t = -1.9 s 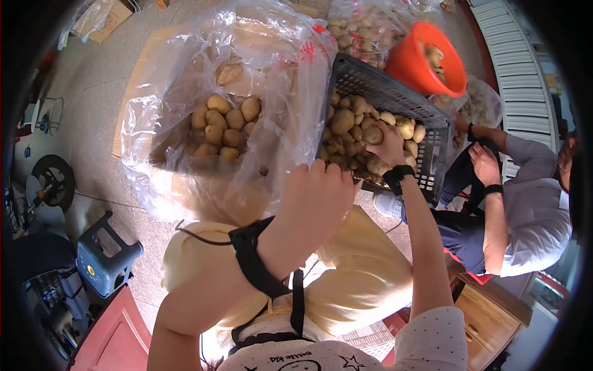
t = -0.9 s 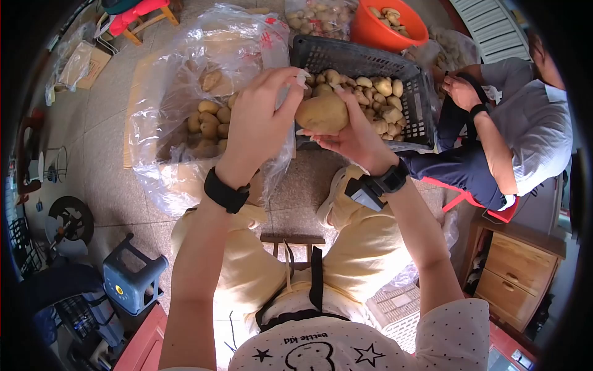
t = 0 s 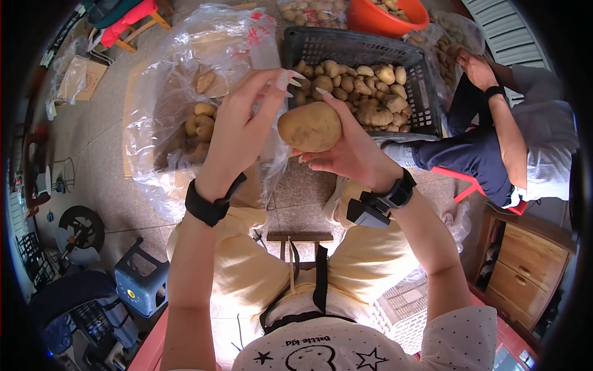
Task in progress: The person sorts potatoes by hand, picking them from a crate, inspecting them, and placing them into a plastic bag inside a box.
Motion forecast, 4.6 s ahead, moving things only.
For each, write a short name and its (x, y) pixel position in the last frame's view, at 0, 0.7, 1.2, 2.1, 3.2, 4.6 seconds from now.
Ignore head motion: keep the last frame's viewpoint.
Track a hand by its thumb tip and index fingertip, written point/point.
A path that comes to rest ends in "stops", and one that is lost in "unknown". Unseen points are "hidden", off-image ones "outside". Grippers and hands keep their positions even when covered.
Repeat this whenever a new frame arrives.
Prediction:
large oval potato: (309, 127) (318, 118) (301, 94) (209, 107) (217, 85) (217, 85)
left hand: (285, 86)/(287, 75) (318, 153)/(334, 88) (304, 88)/(310, 83) (218, 112)/(195, 105) (312, 116)/(302, 116) (292, 137)/(299, 101)
right hand: (328, 95)/(296, 127) (334, 99)/(302, 103) (322, 102)/(294, 124) (319, 97)/(300, 127) (297, 153)/(309, 168) (434, 222)/(443, 207)

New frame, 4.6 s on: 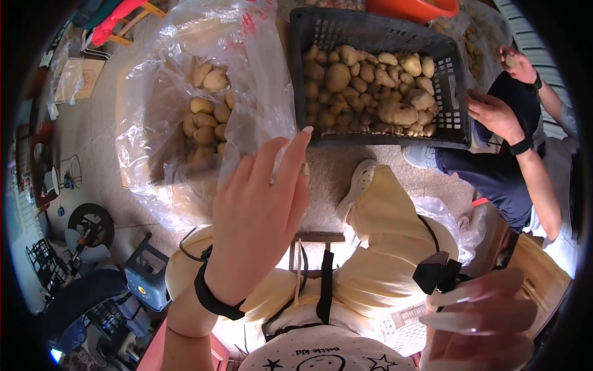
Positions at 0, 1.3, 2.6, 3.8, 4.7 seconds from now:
left hand: (296, 181)/(305, 133) (308, 183)/(311, 146) (309, 203)/(305, 179) (308, 200)/(303, 175) (312, 174)/(305, 160)
right hand: outside/(449, 360) (432, 201)/(429, 201) (344, 83)/(345, 75) (310, 87)/(308, 85) (330, 94)/(340, 61)

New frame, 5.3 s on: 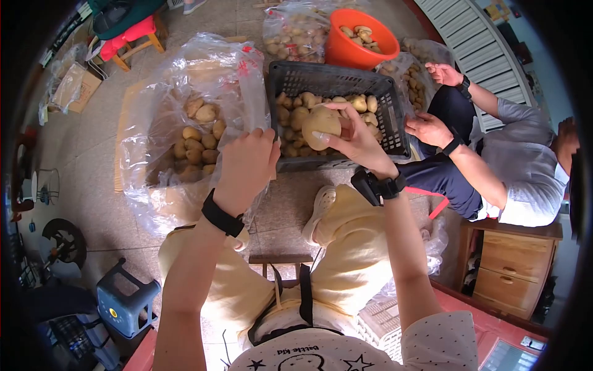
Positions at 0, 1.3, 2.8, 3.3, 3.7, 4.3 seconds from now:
round yellow-brown potato: (321, 127) (310, 128) (303, 127) (275, 141) (274, 154) (282, 148)
left hand: (274, 146)/(270, 138) (317, 143)/(309, 113) (310, 152)/(301, 114) (286, 123)/(282, 131) (285, 142)/(271, 149) (264, 121)/(268, 156)
right hand: (319, 140)/(323, 109) (319, 110)/(301, 150) (318, 110)/(287, 159) (306, 136)/(310, 176) (296, 164)/(286, 144) (283, 170)/(280, 146)

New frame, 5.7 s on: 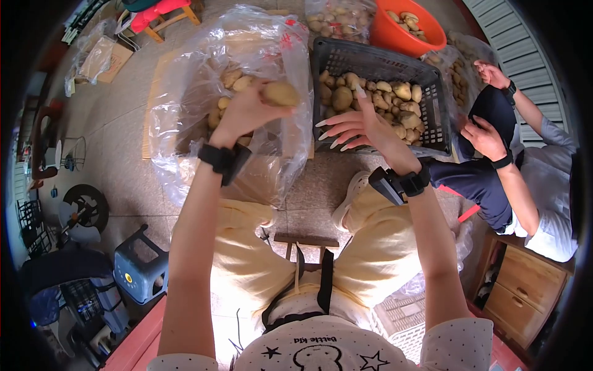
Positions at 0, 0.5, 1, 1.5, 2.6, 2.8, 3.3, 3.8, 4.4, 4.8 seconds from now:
round yellow-brown potato: (280, 94) (242, 94) stops
left hand: (295, 113)/(277, 86) (271, 103)/(261, 98) (331, 143)/(331, 131) (329, 137)/(328, 127) (335, 144)/(336, 130) (351, 146)/(354, 128) (377, 221)/(387, 179) (374, 223)/(389, 182) (376, 232)/(393, 186) (377, 231)/(392, 187)
right hand: (362, 89)/(329, 127) (344, 127)/(339, 136) (355, 142)/(359, 144) (381, 132)/(388, 147) (349, 160)/(360, 166) (339, 172)/(345, 176) (322, 186)/(326, 186) (323, 189)/(325, 189) (336, 176)/(338, 176) (357, 158)/(357, 159)

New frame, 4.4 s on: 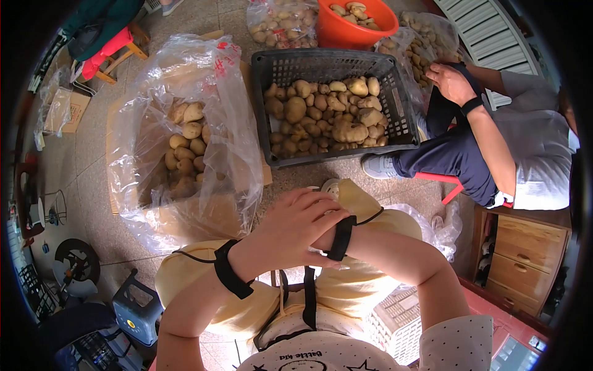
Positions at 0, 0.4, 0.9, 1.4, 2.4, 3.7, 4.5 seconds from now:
left hand: (336, 264)/(347, 213) (336, 263)/(347, 214) (338, 265)/(349, 219) (338, 261)/(350, 218) (291, 193)/(274, 207) (290, 194)/(279, 195) (287, 189)/(276, 187)
right hand: (290, 207)/(292, 205) (308, 184)/(309, 183) (311, 181)/(311, 179) (292, 198)/(292, 195) (302, 176)/(306, 174) (284, 127)/(282, 126) (274, 137)/(274, 133)

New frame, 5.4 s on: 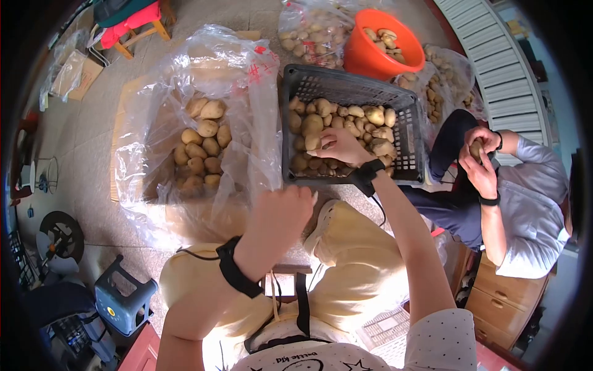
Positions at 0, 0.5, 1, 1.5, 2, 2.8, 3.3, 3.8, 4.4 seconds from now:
smaller oval potato: (313, 142) (351, 167) (338, 189) (338, 187) (326, 203) (319, 193) (319, 187) (321, 188) (319, 183)
left hand: (310, 202)/(295, 207) (297, 183)/(283, 185) (282, 181)/(275, 179) (282, 180)/(281, 163) (279, 180)/(280, 161) (275, 177)/(278, 158) (295, 180)/(293, 166) (313, 196)/(313, 165) (325, 214)/(325, 165)
right hand: (313, 155)/(316, 140) (353, 186)/(353, 152) (343, 212)/(335, 168) (344, 212)/(331, 165) (333, 229)/(313, 182) (333, 189)/(310, 186) (333, 169)/(305, 188) (335, 168)/(300, 188) (337, 169)/(306, 169)

